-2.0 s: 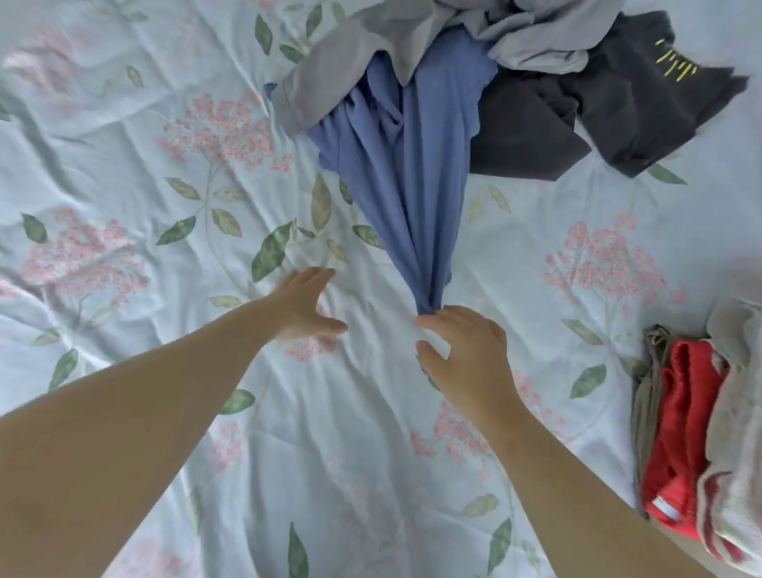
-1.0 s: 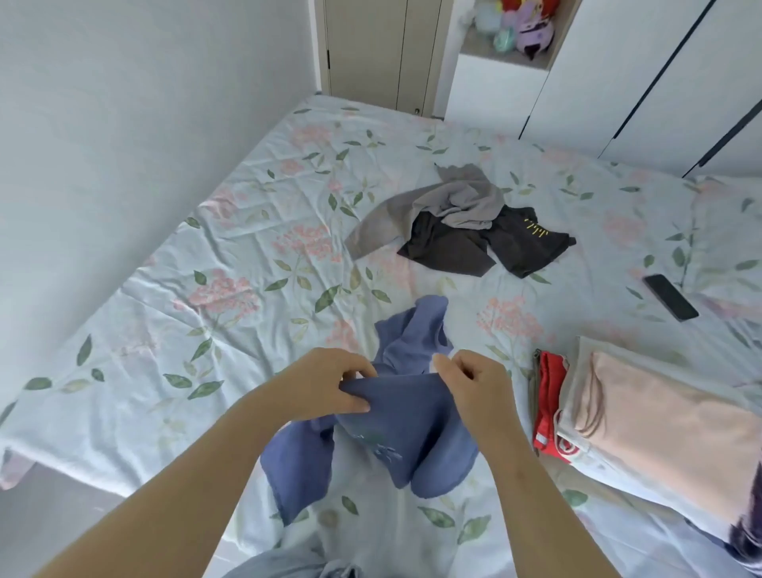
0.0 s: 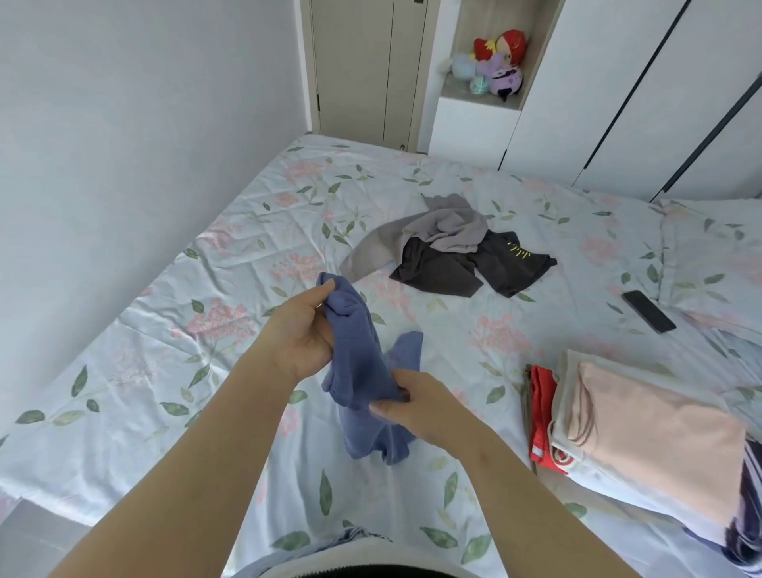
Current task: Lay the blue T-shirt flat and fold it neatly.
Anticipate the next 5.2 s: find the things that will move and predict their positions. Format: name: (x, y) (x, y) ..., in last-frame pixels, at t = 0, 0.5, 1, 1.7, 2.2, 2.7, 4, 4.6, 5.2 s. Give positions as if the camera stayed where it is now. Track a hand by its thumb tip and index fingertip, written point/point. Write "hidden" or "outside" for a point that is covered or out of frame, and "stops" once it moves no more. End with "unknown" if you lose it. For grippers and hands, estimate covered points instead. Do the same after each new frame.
blue embroidered T-shirt: (363, 369) (408, 359) (409, 356) (408, 368) (402, 379) (413, 369) (396, 331) (380, 262) (387, 330)
left hand: (337, 284)/(329, 297) (378, 319)/(375, 308) (362, 294)/(370, 297) (361, 305)/(363, 314) (395, 332)/(394, 315) (372, 312)/(371, 322) (297, 243)/(293, 238) (237, 127)/(235, 138) (245, 119)/(251, 138)
right hand: (370, 399)/(385, 404) (445, 290)/(431, 286) (494, 316)/(491, 314) (439, 301)/(445, 307) (426, 302)/(424, 303) (455, 308)/(459, 301) (537, 266)/(519, 272) (635, 178)/(593, 204) (643, 198)/(612, 235)

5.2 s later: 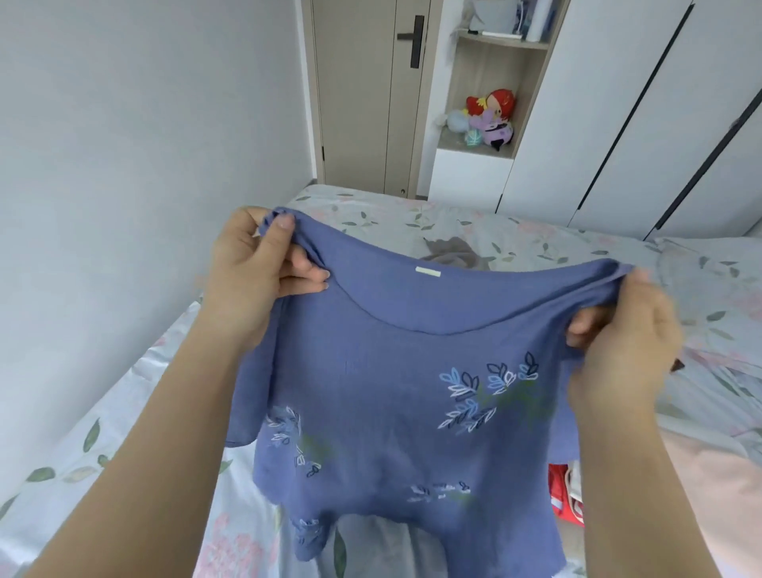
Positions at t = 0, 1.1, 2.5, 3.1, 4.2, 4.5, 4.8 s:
blue embroidered T-shirt: (411, 399) (403, 438) (376, 444) (364, 427) (371, 427) (373, 430) (380, 431)
left hand: (282, 212)/(287, 228) (399, 380)/(389, 356) (326, 419)/(309, 387) (290, 363)/(283, 383) (329, 374)/(334, 359) (342, 383)/(328, 365) (355, 383)/(352, 367)
right hand: (636, 274)/(612, 309) (484, 398)/(508, 389) (381, 412)/(384, 406) (379, 411)/(392, 407) (379, 412)/(389, 407) (379, 412)/(388, 408) (410, 397)/(408, 390)

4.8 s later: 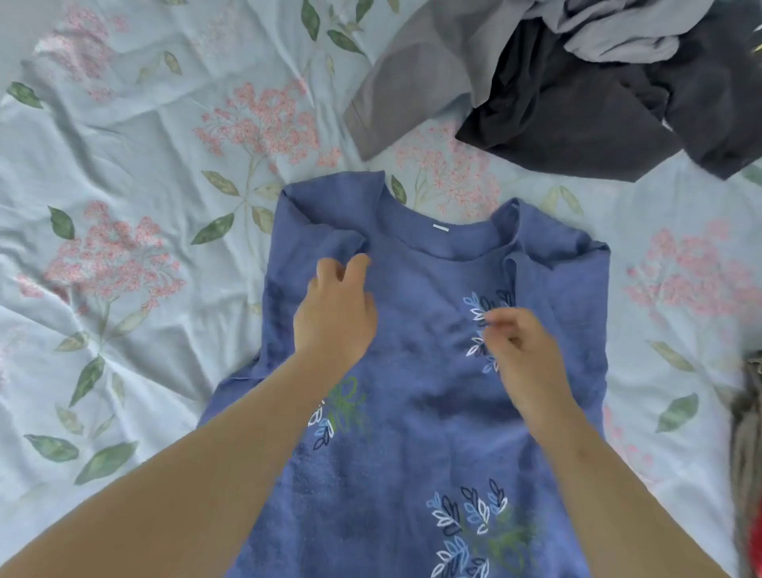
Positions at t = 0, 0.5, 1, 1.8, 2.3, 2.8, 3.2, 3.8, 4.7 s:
blue embroidered T-shirt: (417, 393) (426, 365) (438, 371) (323, 402) (307, 426) (318, 427) (297, 462) (287, 512) (305, 496)
left hand: (363, 291)/(357, 254) (548, 323)/(550, 312) (552, 322)/(557, 332) (282, 256)/(301, 231) (264, 399)/(255, 396) (222, 494)/(221, 501) (190, 559)/(177, 563) outside outside/(219, 565)
right hand: (484, 329)/(482, 317) (576, 430)/(594, 444) (583, 460)/(607, 477) (322, 484)/(332, 488) (207, 573)/(206, 540) (370, 572)/(375, 572) outside outside outside

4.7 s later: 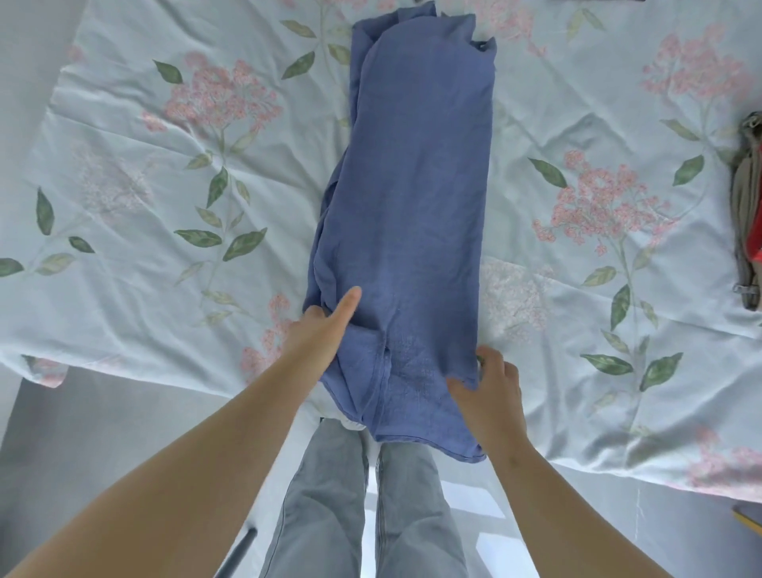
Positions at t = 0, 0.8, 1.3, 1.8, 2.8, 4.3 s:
blue embroidered T-shirt: (411, 238) (409, 247) (414, 240) (427, 277) (426, 151) (445, 110)
left hand: (358, 284)/(342, 317) (333, 348)/(302, 327) (318, 339)/(317, 345) (326, 339)/(329, 344) (362, 196)/(339, 185) (373, 116)/(360, 131)
right hand: (451, 377)/(474, 344) (451, 397)/(452, 394) (465, 390)/(457, 379) (516, 407)/(508, 417) (473, 211)/(483, 204) (525, 153)/(520, 156)

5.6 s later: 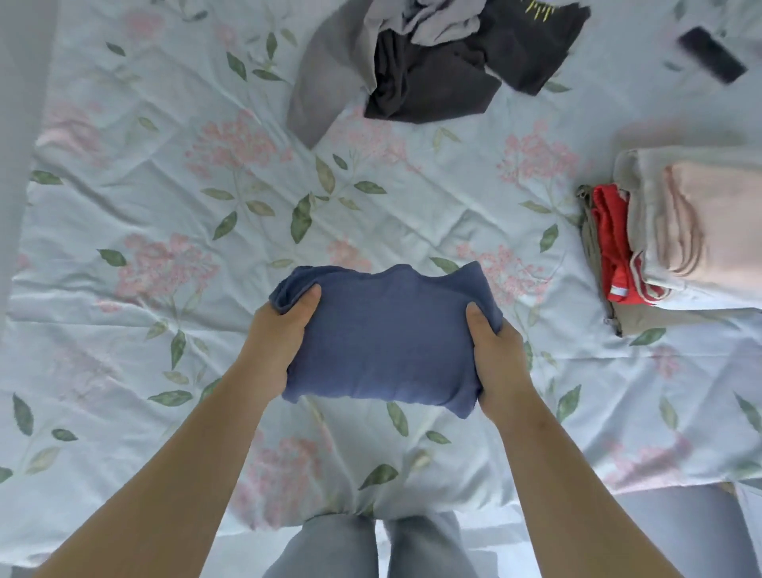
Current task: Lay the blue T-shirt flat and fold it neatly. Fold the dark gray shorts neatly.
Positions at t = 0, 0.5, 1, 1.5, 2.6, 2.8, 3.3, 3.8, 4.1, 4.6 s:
blue embroidered T-shirt: (387, 336) (685, 393) outside outside outside stops
left hand: (312, 281)/(313, 287) (719, 332)/(695, 340) outside outside outside outside outside (556, 228)/(528, 183) (441, 149)/(431, 130) (400, 175)/(370, 151)
right hand: (467, 306)/(455, 315) outside outside outside outside outside outside (661, 197)/(632, 169) (525, 130)/(515, 118) (450, 124)/(449, 88)

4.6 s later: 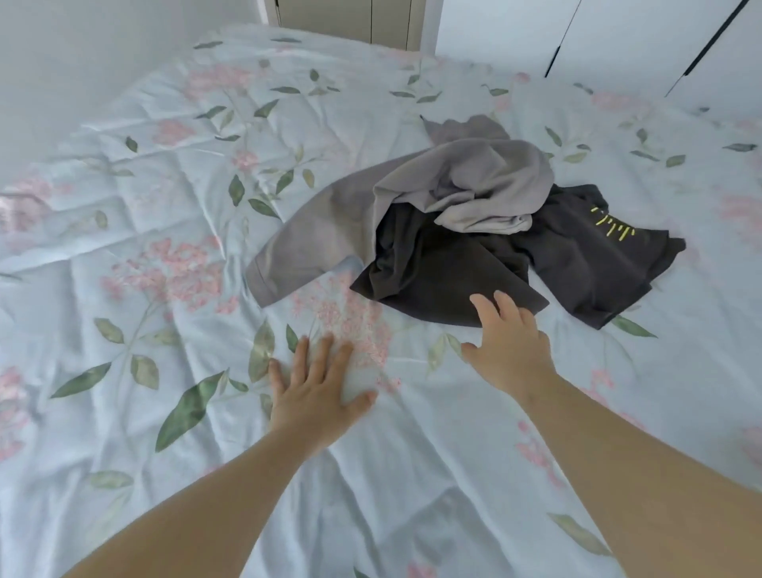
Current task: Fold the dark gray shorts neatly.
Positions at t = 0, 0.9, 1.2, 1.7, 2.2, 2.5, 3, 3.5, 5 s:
dark gray shorts with yellow print: (512, 262) (474, 393) outside hidden hidden hidden hidden hidden hidden
left hand: (370, 383)/(343, 332) (323, 469)/(333, 457) outside/(306, 538) unknown
right hand: (463, 336)/(474, 288) (445, 538)/(443, 568) outside unknown

